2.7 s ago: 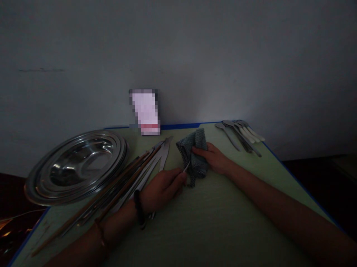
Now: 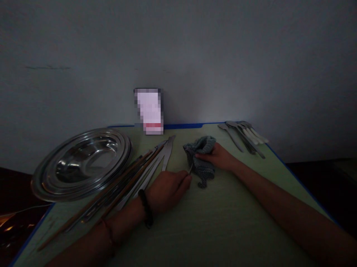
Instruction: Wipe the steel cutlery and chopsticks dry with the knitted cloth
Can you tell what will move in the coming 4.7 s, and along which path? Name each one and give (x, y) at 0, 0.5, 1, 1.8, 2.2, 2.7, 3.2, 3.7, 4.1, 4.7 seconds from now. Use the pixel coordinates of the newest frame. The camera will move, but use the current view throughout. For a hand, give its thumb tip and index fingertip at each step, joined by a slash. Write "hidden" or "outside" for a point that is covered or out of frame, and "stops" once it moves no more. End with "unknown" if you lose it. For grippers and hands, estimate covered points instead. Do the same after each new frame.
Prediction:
right hand: (195, 156)/(192, 150) (198, 145)/(196, 151) (201, 157)/(196, 151) (199, 147)/(195, 152) (196, 144)/(200, 154) (199, 151)/(195, 150) (196, 149)/(191, 150) (197, 145)/(197, 152) (202, 152)/(199, 152) (198, 144)/(194, 145)

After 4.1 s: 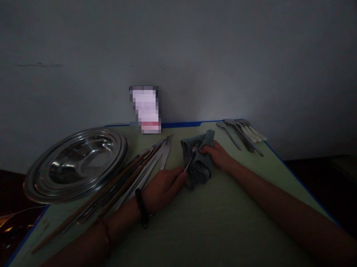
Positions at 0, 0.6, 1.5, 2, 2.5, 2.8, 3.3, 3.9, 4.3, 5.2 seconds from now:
grey-blue knitted cloth: (199, 158) (197, 155) (197, 151) (194, 152) (193, 152) (193, 151) (193, 151) (194, 150) (195, 146) (199, 147)
steel spoon: (191, 159) (186, 162) (194, 160) (193, 152) (191, 151) (192, 149) (192, 146) (191, 149) (189, 162) (187, 161)
left hand: (188, 174)/(181, 188) (186, 171)/(181, 185) (194, 184)/(184, 191) (193, 180)/(185, 184) (194, 180)/(183, 189) (189, 175)/(184, 184) (187, 173)/(185, 181) (185, 174)/(178, 185) (187, 179)/(183, 187) (184, 178)/(179, 189)
right hand: (199, 151)/(197, 151) (196, 142)/(191, 144) (198, 139)/(196, 141) (196, 143)/(194, 144) (192, 149)/(190, 147) (198, 149)/(189, 149) (189, 164)/(186, 156) (192, 149)/(189, 146) (197, 139)/(195, 139) (198, 145)/(194, 140)

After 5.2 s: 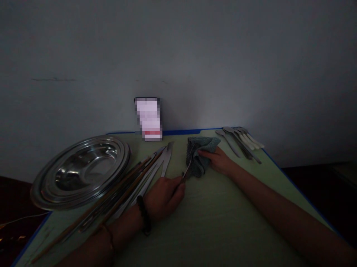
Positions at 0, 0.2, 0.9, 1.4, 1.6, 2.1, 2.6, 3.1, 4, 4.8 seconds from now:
grey-blue knitted cloth: (200, 154) (201, 156) (200, 157) (202, 158) (201, 157) (200, 157) (203, 163) (203, 157) (201, 160) (203, 149)
steel spoon: (188, 168) (188, 169) (187, 170) (188, 170) (189, 171) (186, 166) (187, 170) (188, 168) (190, 156) (184, 150)
left hand: (185, 185)/(180, 196) (186, 185)/(180, 198) (184, 181)/(178, 197) (185, 182)/(179, 197) (185, 184)/(179, 199) (176, 173)/(173, 194) (180, 179)/(175, 198) (180, 174)/(176, 194) (178, 173)/(179, 192) (170, 167)/(174, 186)
right hand: (198, 152)/(194, 147) (197, 156)/(194, 150) (198, 159)/(194, 154) (197, 153)/(194, 151) (198, 148)/(195, 151) (198, 150)/(192, 150) (195, 161)/(192, 156) (202, 143)/(195, 149) (200, 149)/(198, 147) (213, 136)/(204, 135)

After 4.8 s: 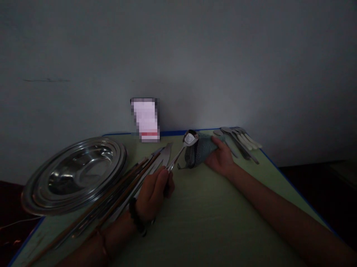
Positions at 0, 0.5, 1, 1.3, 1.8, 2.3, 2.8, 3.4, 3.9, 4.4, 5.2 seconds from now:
grey-blue knitted cloth: (200, 150) (203, 157) (203, 158) (202, 161) (202, 161) (202, 162) (200, 161) (204, 154) (203, 161) (200, 161) (202, 164)
steel spoon: (181, 152) (184, 155) (184, 154) (187, 157) (188, 161) (191, 171) (186, 167) (193, 173) (184, 163) (184, 168) (185, 172)
left hand: (167, 170)/(171, 189) (172, 173)/(174, 192) (175, 173)/(175, 189) (176, 176)/(176, 192) (178, 181)/(175, 195) (182, 189)/(178, 200) (178, 180)/(176, 193) (183, 189)/(178, 202) (176, 176)/(174, 191) (177, 179)/(175, 195) (179, 183)/(175, 198)
right hand: (211, 138)/(201, 137) (209, 145)/(199, 141) (208, 147)/(201, 145) (206, 150)/(199, 148) (205, 152)/(191, 143) (205, 152)/(192, 142) (200, 148)/(191, 144) (216, 132)/(196, 135) (200, 152)/(192, 144) (195, 155)/(189, 147) (195, 158)/(190, 151)

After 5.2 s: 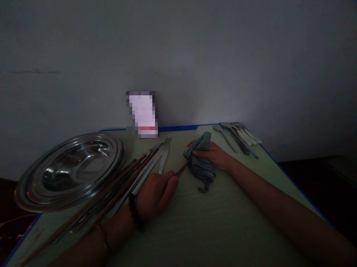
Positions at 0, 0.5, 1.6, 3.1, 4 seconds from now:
grey-blue knitted cloth: (201, 159) (201, 160) (200, 160) (192, 165) (215, 167)
steel spoon: (184, 168) (184, 167) (183, 166) (189, 152) (187, 168)
left hand: (177, 178)/(173, 193) (178, 178)/(174, 193) (176, 175)/(172, 192) (182, 177)/(178, 192) (178, 170)/(173, 189)
right hand: (193, 154)/(189, 146) (194, 154)/(189, 146) (193, 153)/(189, 147) (192, 147)/(186, 151) (202, 172)/(212, 174)

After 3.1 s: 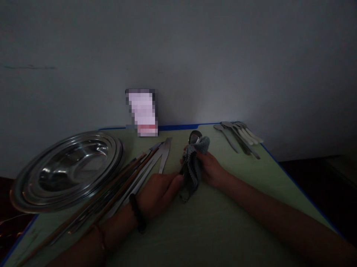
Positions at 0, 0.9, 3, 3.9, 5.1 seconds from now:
grey-blue knitted cloth: (192, 165) (216, 167) hidden (219, 154) (206, 180)
steel spoon: (190, 151) (188, 168) (192, 166) (187, 164) (227, 122)
left hand: (182, 177)/(179, 192) (178, 170)/(174, 189) (179, 179)/(178, 162) (178, 180)/(178, 163) (185, 181)/(191, 177)
right hand: (193, 147)/(186, 151) (203, 172)/(213, 174) unknown

